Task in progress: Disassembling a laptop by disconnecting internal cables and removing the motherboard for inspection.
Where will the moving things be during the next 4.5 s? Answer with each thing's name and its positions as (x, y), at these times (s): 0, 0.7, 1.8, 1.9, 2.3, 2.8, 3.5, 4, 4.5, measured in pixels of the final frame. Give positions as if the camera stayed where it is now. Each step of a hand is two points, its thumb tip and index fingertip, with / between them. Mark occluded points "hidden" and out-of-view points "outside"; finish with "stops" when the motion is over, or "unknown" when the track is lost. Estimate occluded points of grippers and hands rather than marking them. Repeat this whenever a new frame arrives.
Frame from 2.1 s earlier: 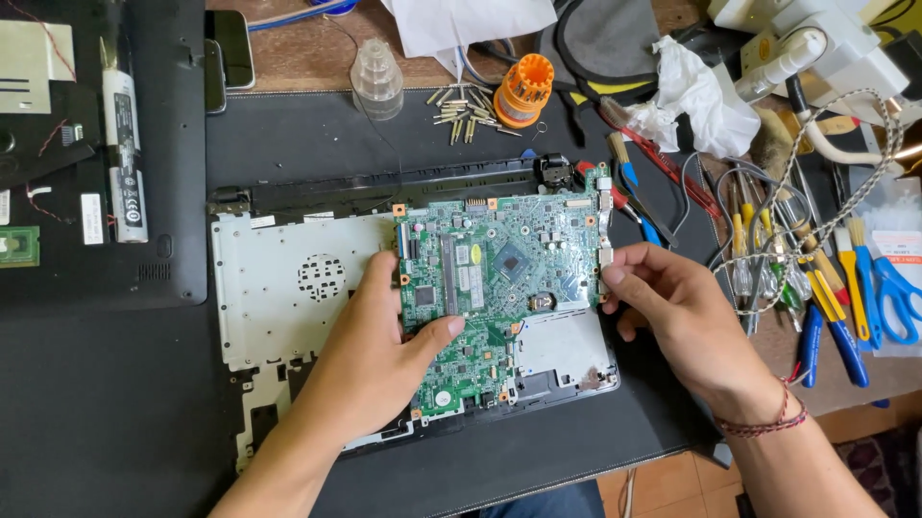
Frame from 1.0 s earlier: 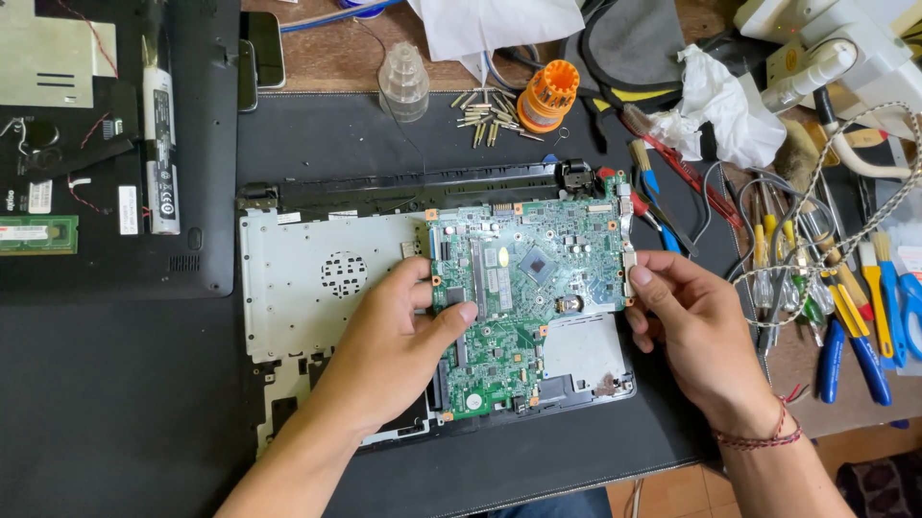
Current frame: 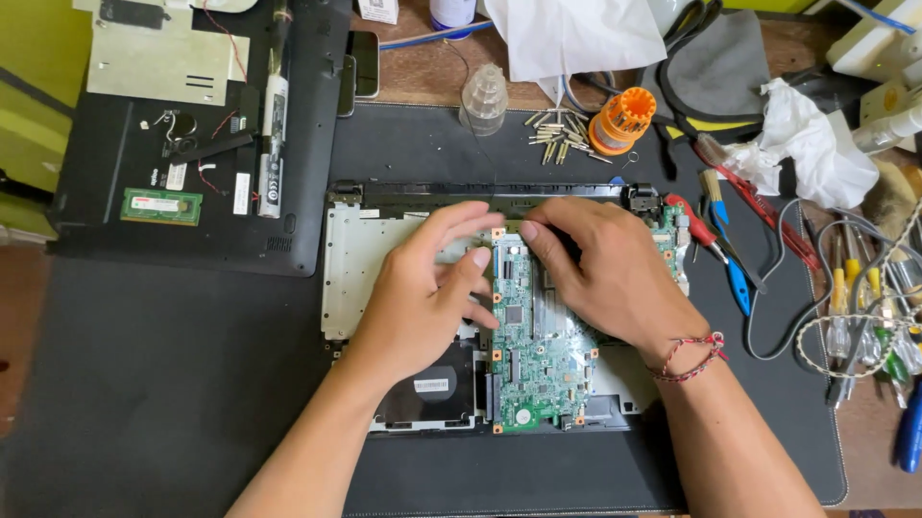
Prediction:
left hand: (482, 255)/(489, 213) (495, 251)/(499, 253) (496, 254)/(506, 232) (497, 254)/(506, 233) (501, 254)/(501, 239) (496, 256)/(502, 268) (491, 257)/(487, 282) (489, 258)/(498, 252) (485, 271)/(500, 235)

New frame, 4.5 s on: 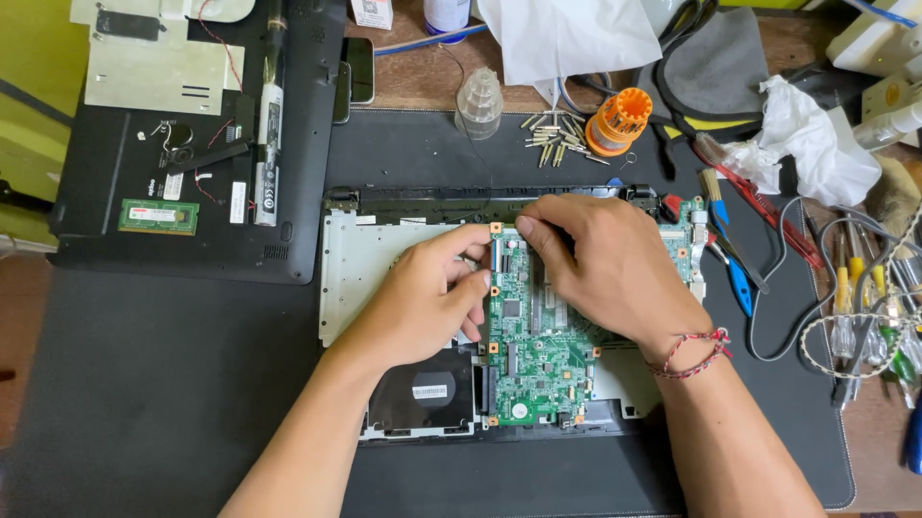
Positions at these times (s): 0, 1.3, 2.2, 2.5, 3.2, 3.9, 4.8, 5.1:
left hand: (485, 277)/(499, 240) (493, 288)/(487, 257) (493, 283)/(494, 256) (488, 286)/(497, 248) (498, 262)/(476, 282) (501, 263)/(477, 298) (493, 266)/(486, 292) (490, 262)/(489, 286)
right hand: (528, 223)/(534, 243) (534, 231)/(544, 253) (540, 231)/(548, 252) (538, 230)/(546, 253) (530, 238)/(533, 258) (523, 237)/(532, 261) (532, 233)/(540, 259) (542, 231)/(548, 258)

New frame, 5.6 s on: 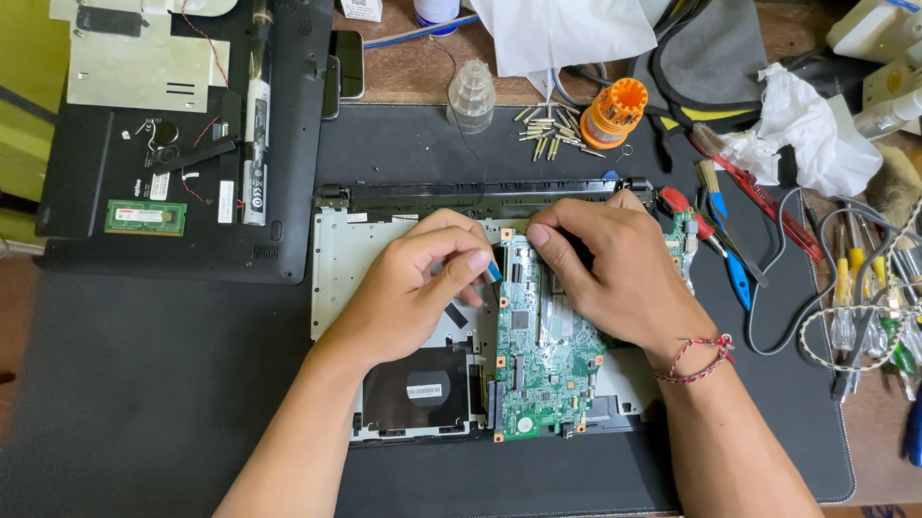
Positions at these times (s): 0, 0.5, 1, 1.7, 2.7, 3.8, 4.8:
left hand: (483, 256)/(498, 270) (484, 255)/(498, 270) (472, 248)/(480, 267) (440, 223)/(448, 226) (499, 304)/(493, 284) (492, 301)/(486, 283) (486, 299)/(487, 276)
right hand: (535, 231)/(537, 250) (509, 256)/(538, 246) (537, 231)/(540, 251) (572, 228)/(565, 256) (674, 282)/(674, 284) (595, 385)/(581, 363) (587, 377)/(567, 378)

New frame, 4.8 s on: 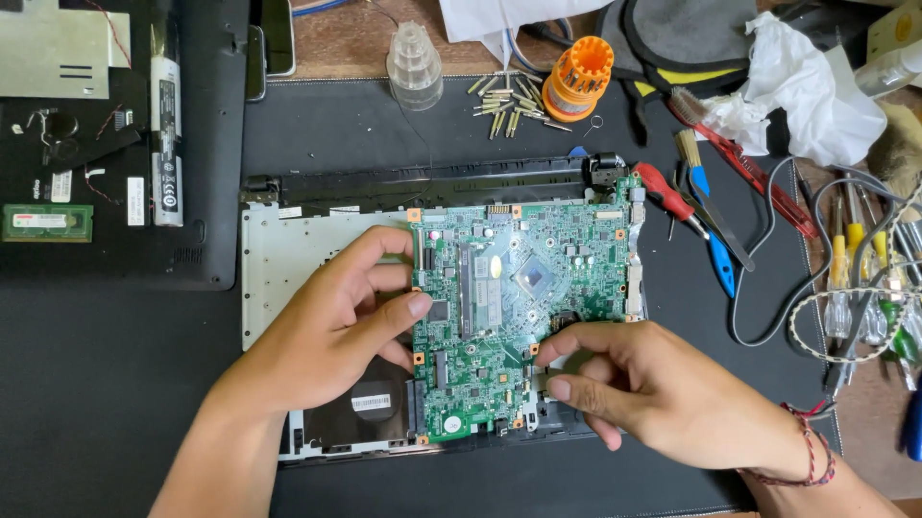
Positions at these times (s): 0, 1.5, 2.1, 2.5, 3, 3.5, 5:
green laptop motherboard: (510, 302) (512, 297) (513, 295) (514, 295) (512, 306) (505, 307) (477, 226)
left hand: (427, 301)/(432, 273) (488, 351)/(508, 360) (438, 376)/(527, 375) (473, 365)/(522, 373) (425, 260)/(394, 279) (416, 271)/(387, 310) (355, 238)/(344, 177)
right hand: (547, 382)/(529, 380) (619, 242)/(639, 215) (623, 239)/(633, 213) (623, 239)/(634, 213) (549, 394)/(550, 363) (623, 253)/(639, 248) (701, 220)/(656, 211)

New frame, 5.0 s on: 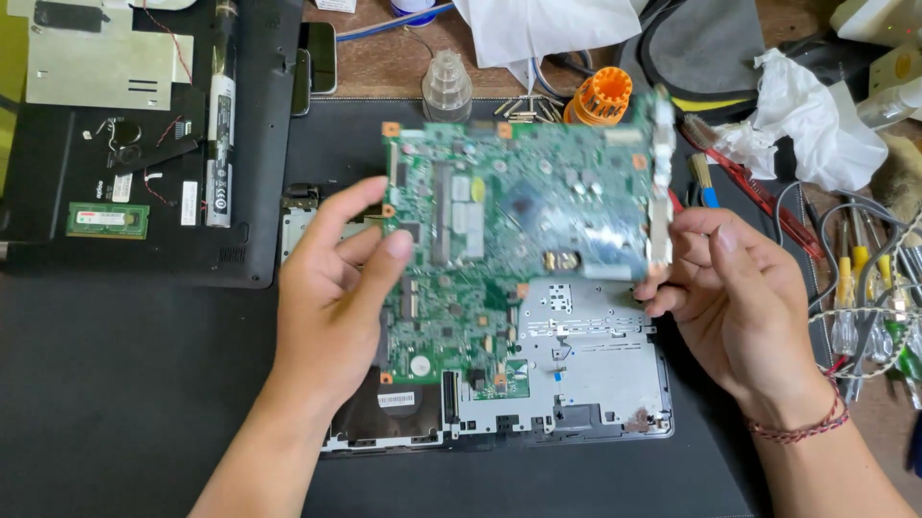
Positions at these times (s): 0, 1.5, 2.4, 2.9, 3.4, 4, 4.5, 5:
green laptop motherboard: (507, 233) (402, 145) (413, 251) (577, 312) (666, 323) (653, 304) (681, 313) (650, 329)
laptop chassis with silver keyboard plate: (475, 324) (475, 324) (475, 324) (475, 324) (467, 307) (466, 320) (454, 346) (317, 344)
left hand: (400, 239)/(386, 185) (279, 169)/(300, 162) (299, 326)/(295, 273) (388, 436)/(391, 366) (281, 348)/(253, 311) (285, 360)/(274, 315) (273, 399)/(282, 353) (66, 494)/(78, 446)
right hand: (715, 234)/(672, 226) (696, 232)/(674, 254) (693, 265)/(644, 290) (636, 381)/(625, 379) (715, 375)/(726, 415) (698, 349)/(709, 387) (723, 366)/(729, 409) (717, 369)/(727, 405)

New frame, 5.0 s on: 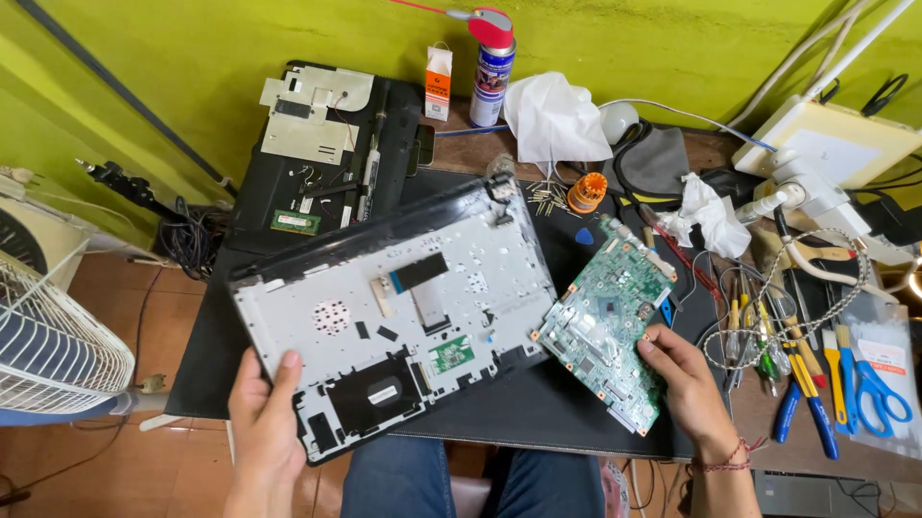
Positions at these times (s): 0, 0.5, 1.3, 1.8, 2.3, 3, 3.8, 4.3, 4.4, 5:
green laptop motherboard: (608, 319) (564, 323) stops
laptop chassis with silver keyboard plate: (401, 314) (317, 283) (350, 392) (313, 362) (315, 358) (311, 349) stops
left hand: (293, 354)/(289, 336) (214, 354)/(207, 339) (219, 403)/(204, 385) (186, 339)/(167, 322) (194, 331)/(173, 316) (190, 322)/(168, 306) (193, 322)/(177, 307) (190, 311)/(178, 296) (189, 312)/(175, 296) (192, 295)/(158, 277)
right hand: (642, 340)/(647, 362) (595, 326)/(600, 346) (457, 322)/(464, 342) (420, 335)/(433, 346) (414, 329)/(436, 339) (425, 302)/(435, 315) (434, 306)/(441, 325) (427, 314)/(437, 328) (427, 314)/(436, 328) (475, 319)/(480, 325)

